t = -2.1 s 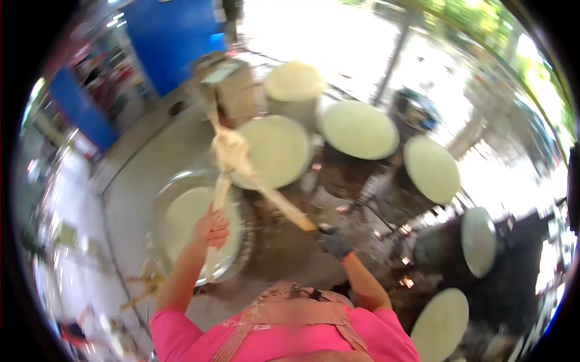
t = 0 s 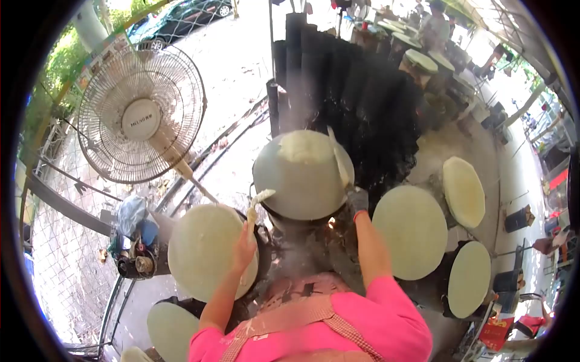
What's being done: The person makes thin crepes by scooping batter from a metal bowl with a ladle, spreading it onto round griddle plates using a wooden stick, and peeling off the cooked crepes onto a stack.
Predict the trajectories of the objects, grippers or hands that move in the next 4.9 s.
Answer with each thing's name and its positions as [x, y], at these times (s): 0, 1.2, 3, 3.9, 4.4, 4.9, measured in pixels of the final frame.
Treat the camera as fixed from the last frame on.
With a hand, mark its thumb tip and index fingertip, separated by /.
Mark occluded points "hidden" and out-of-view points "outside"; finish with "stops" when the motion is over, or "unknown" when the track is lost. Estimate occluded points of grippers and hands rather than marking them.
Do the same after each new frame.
metal ladle with wooden handle: [252, 217] [253, 224] [227, 300] [241, 305] [261, 280] [244, 297]
flat wooden spreading stick: [340, 163] [315, 183] [291, 227] [326, 210] [345, 162] [350, 181]
left hand: [251, 241]/[245, 222] [260, 252]/[248, 234] [239, 321]/[227, 303] [242, 327]/[248, 309] [262, 305]/[267, 293] [246, 312]/[247, 318]
right hand: [336, 189]/[333, 190] [340, 185]/[334, 183] [314, 253]/[322, 253] [338, 235]/[341, 238] [351, 189]/[355, 193] [345, 218]/[344, 219]

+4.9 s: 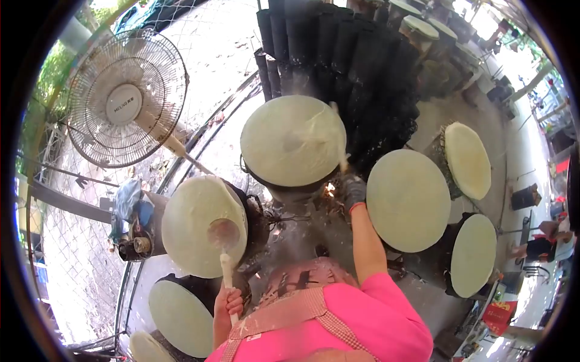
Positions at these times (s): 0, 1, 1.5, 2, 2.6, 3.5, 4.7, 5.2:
metal ladle with wooden handle: [227, 269] [251, 175] [241, 231] [258, 288] [268, 328] outside outside outside
flat wooden spreading stick: [341, 145] [332, 154] [290, 191] [230, 238] [212, 215] [194, 188] outside outside
thin round crepe: [204, 226] [204, 226] [204, 226] [204, 226] [204, 226] [204, 226] [153, 321] outside
left hand: [229, 285]/[230, 292] [255, 180]/[255, 185] [245, 236]/[248, 239] [261, 298]/[263, 289] outside outside outside outside
right hand: [337, 184]/[336, 185] [353, 182]/[359, 183] [333, 230]/[336, 224] [282, 242]/[275, 228] outside [221, 205]/[229, 197] [125, 355]/[119, 351] outside

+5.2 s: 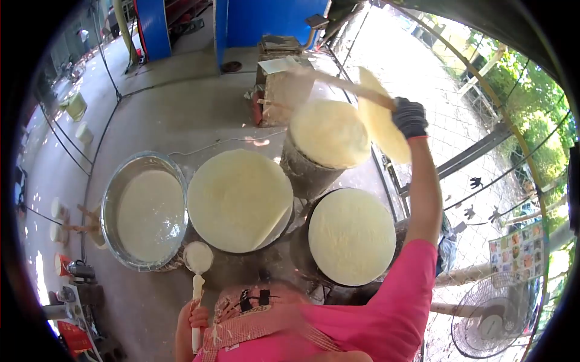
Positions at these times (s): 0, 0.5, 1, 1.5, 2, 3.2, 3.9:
metal ladle with wooden handle: [198, 288] [192, 294] [153, 305] [148, 305] [182, 276] [132, 257] hidden
flat wooden spreading stick: [344, 85] [281, 144] [279, 164] [282, 92] [286, 92] [152, 236] [71, 165]
thin round crepe: [384, 118] [327, 134] [327, 134] [327, 134] [327, 134] hidden hidden
thin round crepe: [240, 200] [240, 200] [240, 200] [247, 172] [332, 76] [330, 133] [330, 133]
left hand: [194, 301]/[200, 293] [192, 307]/[196, 300] [153, 315]/[158, 311] [149, 312]/[150, 319] [178, 287]/[179, 288] [135, 252]/[138, 250] unknown
right hand: [396, 109]/[398, 108] [309, 179]/[314, 179] [271, 213]/[279, 215] [275, 143]/[284, 145] [338, 95]/[342, 95] [166, 237]/[173, 233] [108, 213]/[112, 205]

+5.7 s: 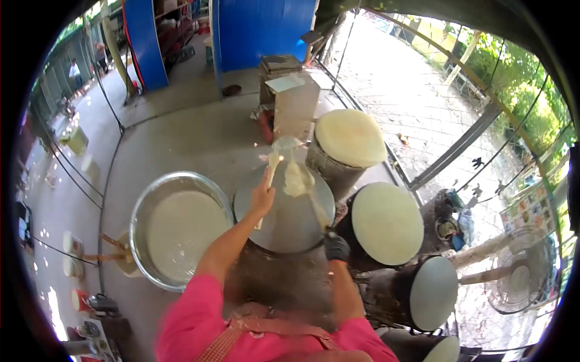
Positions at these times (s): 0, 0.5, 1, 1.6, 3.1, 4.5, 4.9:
metal ladle with wooden handle: [272, 170] [227, 233] [224, 232] [221, 243] [224, 291] [193, 324] [195, 337]
flat wooden spreading stick: [315, 201] [299, 209] [309, 206] [294, 211] [294, 215] [260, 260] [265, 252]
left hand: [268, 192]/[266, 171] [222, 255]/[220, 236] [221, 256]/[218, 238] [220, 263]/[221, 258] [227, 303]/[226, 311] [194, 333]/[196, 326] [193, 351]/[200, 340]
right hand: [327, 238]/[327, 239] [310, 228]/[308, 230] [321, 226]/[320, 223] [320, 217]/[316, 215] [330, 217]/[325, 217] [291, 291]/[294, 295] [289, 281]/[294, 282]

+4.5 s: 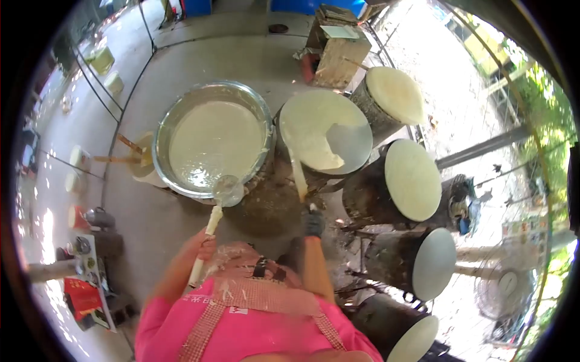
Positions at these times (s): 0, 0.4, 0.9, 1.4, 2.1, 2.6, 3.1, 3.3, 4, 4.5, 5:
metal ladle with wooden handle: [213, 224] [212, 239] [228, 230] [261, 218] [247, 214] [246, 196] [299, 144] [320, 153] [204, 174] [190, 174] [90, 34]
flat wooden spreading stick: [297, 172] [299, 169] [341, 171] [359, 160] [361, 153] [372, 146] [358, 157] [340, 166] [266, 145] [229, 177] [222, 13]
left hand: [212, 234]/[215, 227] [205, 256]/[216, 243] [221, 249]/[233, 237] [254, 236]/[262, 229] [241, 226]/[251, 221] [239, 208]/[234, 214] [301, 152]/[296, 156] [326, 158]/[321, 159] [203, 179]/[207, 179] [192, 171]/[195, 172] [90, 55]/[98, 40]
right hand: [318, 211]/[321, 215] [315, 204]/[318, 206] [341, 193]/[341, 195] [349, 197]/[354, 194] [364, 177]/[361, 177] [371, 170]/[369, 173] [373, 189]/[374, 195] [359, 204]/[361, 210] [294, 170]/[296, 170] [260, 189]/[269, 190] [278, 87]/[283, 76]

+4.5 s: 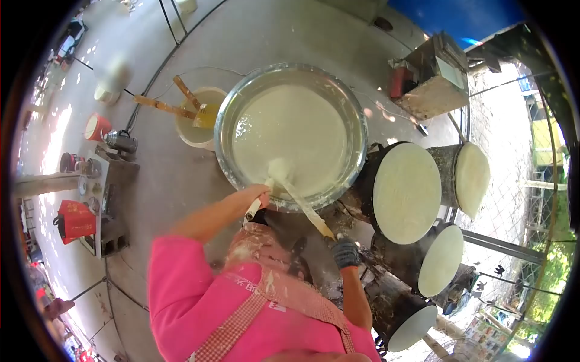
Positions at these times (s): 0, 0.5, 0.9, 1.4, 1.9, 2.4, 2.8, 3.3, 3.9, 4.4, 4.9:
metal ladle with wooden handle: [266, 190] hidden [368, 239] [402, 337] [422, 344] [448, 338] [427, 318] [424, 317] [422, 322] [420, 322] [404, 314]
flat wooden spreading stick: [304, 206] [496, 159] [376, 248] [367, 340] outside [409, 357] [411, 346] [418, 342] [413, 338] [415, 335] [424, 339]
right hand: [334, 239]/[340, 241] [450, 260]/[459, 249] [373, 292]/[375, 287] [345, 359]/[342, 358] outside [396, 357]/[395, 357] [400, 349]/[395, 348] [401, 352]/[401, 350] [400, 352]/[400, 348] [398, 353]/[399, 350] [410, 353]/[410, 350]

